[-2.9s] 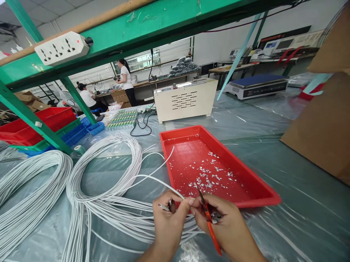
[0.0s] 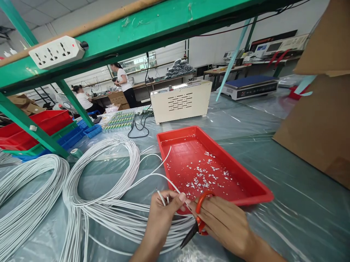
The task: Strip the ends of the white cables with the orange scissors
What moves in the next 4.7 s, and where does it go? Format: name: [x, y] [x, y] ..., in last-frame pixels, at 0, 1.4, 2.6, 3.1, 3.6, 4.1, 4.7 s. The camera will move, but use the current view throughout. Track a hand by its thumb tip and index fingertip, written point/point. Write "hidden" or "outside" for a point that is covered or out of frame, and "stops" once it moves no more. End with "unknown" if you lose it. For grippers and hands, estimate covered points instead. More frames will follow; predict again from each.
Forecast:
orange-handled scissors: [200, 220] [198, 223] [204, 230] [204, 230] [202, 229] [197, 228] [208, 218]
white cable: [168, 180] [167, 182] [162, 178] [161, 179] [161, 178] [161, 177] [163, 185]
left hand: [185, 193]/[187, 206] [182, 194]/[189, 200] [173, 189]/[178, 199] [173, 190]/[179, 199] [171, 190]/[177, 198] [170, 188]/[175, 196] [180, 197]/[184, 202]
right hand: [203, 212]/[187, 210] [200, 214]/[192, 219] [197, 224]/[214, 261] [195, 225]/[215, 261] [196, 224]/[210, 257] [181, 242]/[201, 238] [190, 212]/[193, 214]

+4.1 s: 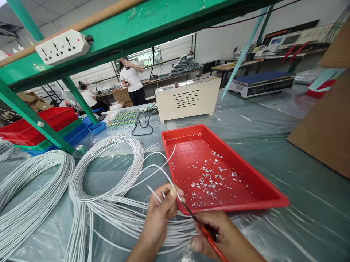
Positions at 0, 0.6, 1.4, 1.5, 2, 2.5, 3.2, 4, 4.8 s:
orange-handled scissors: [205, 231] [216, 221] [217, 223] [217, 223] [220, 198] [224, 206] [211, 231] [208, 224] [215, 225]
white cable: [167, 176] [168, 184] [171, 193] [171, 192] [171, 178] [170, 178] [168, 176] [167, 176] [172, 181]
left hand: [176, 188]/[182, 196] [187, 197]/[191, 202] [195, 206]/[198, 216] [196, 206]/[198, 215] [187, 193]/[190, 198] [181, 190]/[186, 196] [179, 189]/[184, 197] [176, 186]/[182, 192] [193, 199]/[200, 204]
right hand: [187, 245]/[209, 241] [197, 214]/[200, 216] [203, 211]/[205, 218] [203, 211]/[206, 220] [216, 195]/[212, 193] [205, 197]/[224, 207] [208, 221]/[213, 252] [197, 224]/[205, 240] [203, 214]/[211, 229]

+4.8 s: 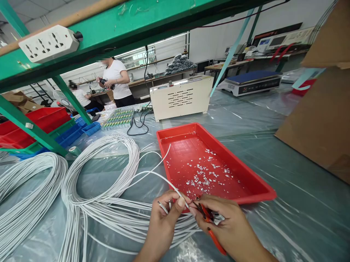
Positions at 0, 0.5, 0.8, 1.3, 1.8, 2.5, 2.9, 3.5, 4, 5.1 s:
orange-handled scissors: [208, 222] [208, 220] [208, 217] [214, 202] [213, 213] [201, 228] [201, 230] [202, 230] [200, 229] [211, 217]
white cable: [167, 180] [168, 183] [167, 183] [167, 181] [167, 178] [163, 177] [162, 177] [162, 176] [163, 173] [166, 191]
left hand: [186, 198]/[194, 202] [187, 200]/[196, 204] [188, 203]/[197, 208] [181, 196]/[187, 201] [181, 193]/[184, 200] [173, 189]/[178, 196] [174, 189]/[179, 196] [175, 190]/[181, 195] [171, 187]/[179, 196] [187, 203]/[192, 207]
right hand: [197, 212]/[205, 226] [202, 216]/[209, 222] [198, 216]/[207, 219] [205, 196]/[205, 199] [200, 202]/[191, 196] [193, 227]/[203, 253] [193, 222]/[207, 260] [194, 222]/[206, 254] [180, 230]/[196, 241] [193, 209]/[195, 211]

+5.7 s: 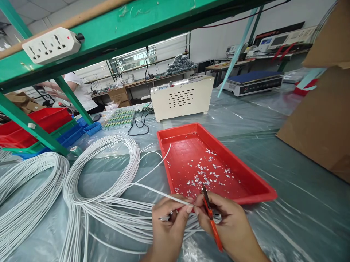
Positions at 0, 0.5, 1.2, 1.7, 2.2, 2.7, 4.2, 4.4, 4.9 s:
orange-handled scissors: [211, 215] [209, 220] [215, 188] [203, 222] [220, 210] [213, 207] hidden [212, 214] [215, 209]
white cable: [166, 195] [166, 191] [169, 178] [169, 179] [169, 187] [167, 183] [185, 198] [186, 199] [184, 206]
left hand: [190, 206]/[196, 207] [190, 204]/[195, 208] [183, 193]/[188, 199] [186, 195]/[189, 205] [181, 193]/[184, 197] [177, 189]/[175, 199] [196, 209]/[187, 205] [197, 211]/[187, 206] [186, 199]/[190, 203]
right hand: [196, 210]/[198, 213] [197, 212]/[198, 217] [211, 185]/[217, 190] [202, 212]/[188, 209] [196, 202]/[198, 206] [195, 200]/[191, 207] unknown

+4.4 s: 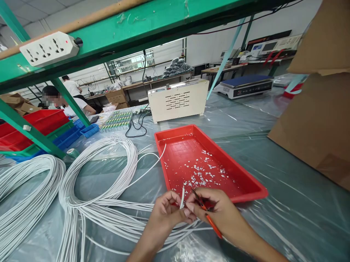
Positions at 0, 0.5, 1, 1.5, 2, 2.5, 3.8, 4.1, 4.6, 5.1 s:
orange-handled scissors: [207, 213] [210, 208] [209, 208] [204, 207] [204, 208] [204, 208] [210, 211] [211, 207] [207, 215] [198, 225]
white cable: [183, 199] [181, 206] [182, 199] [177, 197] [179, 198] [180, 198] [184, 201] [181, 201] [165, 187] [157, 182]
left hand: [193, 210]/[183, 205] [183, 198]/[186, 203] [185, 200]/[192, 201] [181, 198]/[188, 200] [184, 199]/[190, 209] [184, 201]/[192, 206] [182, 205]/[188, 198] [191, 212]/[195, 213] [181, 195]/[186, 202] [169, 190]/[168, 202]
right hand: [186, 205]/[191, 211] [188, 200]/[190, 204] [189, 197]/[192, 201] [188, 205]/[213, 212] [188, 205]/[213, 212] [190, 206]/[214, 213] [193, 202]/[202, 211] [195, 198]/[199, 203] [186, 206]/[191, 211] [194, 229]/[201, 248]

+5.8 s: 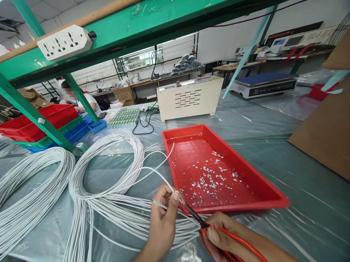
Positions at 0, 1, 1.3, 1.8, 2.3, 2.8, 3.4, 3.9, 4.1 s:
orange-handled scissors: [211, 233] [213, 233] [213, 233] [212, 232] [206, 227] [207, 227] [216, 221] [212, 221] [211, 220]
left hand: [179, 191]/[180, 203] [180, 191]/[180, 203] [181, 192]/[181, 204] [181, 191]/[179, 202] [178, 188]/[176, 201] [180, 188]/[177, 200] [183, 190]/[182, 202] [194, 200]/[197, 211] [195, 202]/[198, 214]
right hand: [204, 227]/[214, 256] [205, 222]/[222, 260] [206, 222]/[221, 260] [204, 220]/[217, 254] [191, 238]/[211, 242] [195, 228]/[211, 247] [197, 211]/[209, 221] [204, 214]/[204, 223] [209, 219]/[212, 227]

